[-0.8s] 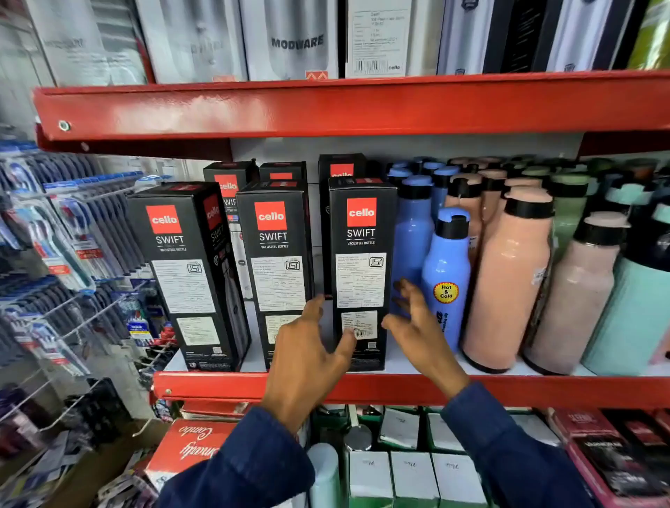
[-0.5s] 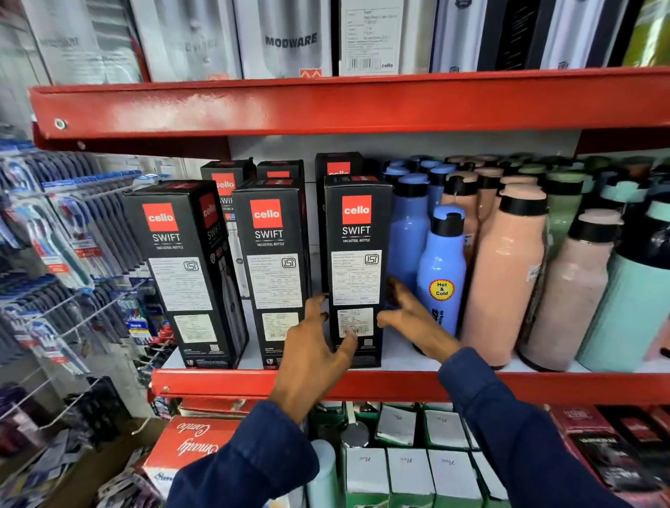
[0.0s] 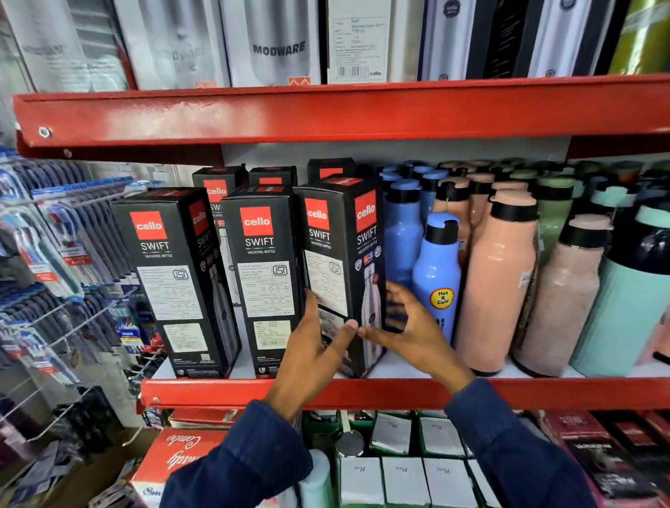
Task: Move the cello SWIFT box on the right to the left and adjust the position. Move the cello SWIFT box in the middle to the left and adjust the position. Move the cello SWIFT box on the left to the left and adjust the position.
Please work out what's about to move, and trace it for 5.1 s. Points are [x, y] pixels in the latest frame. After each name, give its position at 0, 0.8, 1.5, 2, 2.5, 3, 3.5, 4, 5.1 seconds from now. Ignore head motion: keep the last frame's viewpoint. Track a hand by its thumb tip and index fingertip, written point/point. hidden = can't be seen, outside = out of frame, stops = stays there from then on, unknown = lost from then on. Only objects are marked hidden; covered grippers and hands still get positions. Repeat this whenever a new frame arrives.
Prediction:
black cello SWIFT bottle box: [266, 282] [266, 282] [264, 281] [236, 267] [266, 276] [263, 282] stops
black cello SWIFT bottle box: [180, 284] [180, 284] [180, 284] [180, 284] [180, 284] [180, 284] [172, 283] [171, 264] [163, 284]
left hand: [355, 318]/[313, 279] [332, 319]/[329, 297] [281, 328]/[265, 300] [250, 323]/[228, 281] [249, 316]/[246, 275] [184, 343]/[196, 330] [201, 318]/[158, 298] [153, 310]/[167, 275] [143, 360]/[135, 335]
right hand: [355, 332]/[379, 286] [371, 325]/[378, 303] [300, 346]/[303, 303] [299, 324]/[309, 290] [290, 326]/[302, 297] [286, 350]/[279, 330] [212, 342]/[206, 303] [189, 318]/[207, 294] [212, 372]/[219, 346]

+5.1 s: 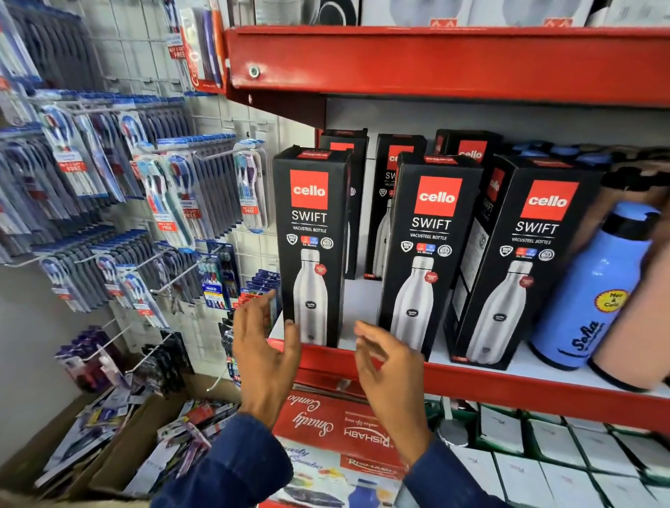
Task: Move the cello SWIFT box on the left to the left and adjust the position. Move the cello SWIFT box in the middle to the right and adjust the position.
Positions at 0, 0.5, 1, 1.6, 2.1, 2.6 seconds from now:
black cello SWIFT bottle box: [519, 263] [519, 263] [519, 263] [519, 263] [507, 266] [501, 267]
black cello SWIFT bottle box: [424, 258] [424, 258] [406, 256] stops
left hand: [287, 321]/[276, 295] [394, 343]/[373, 306] [380, 335]/[369, 317] [471, 355]/[462, 323] [471, 347]/[467, 316] [474, 353]/[453, 315]
right hand: [354, 343]/[358, 318] [442, 349]/[448, 327] [430, 348]/[428, 325] [532, 354]/[540, 335] [522, 352]/[520, 315] [514, 357]/[514, 318]

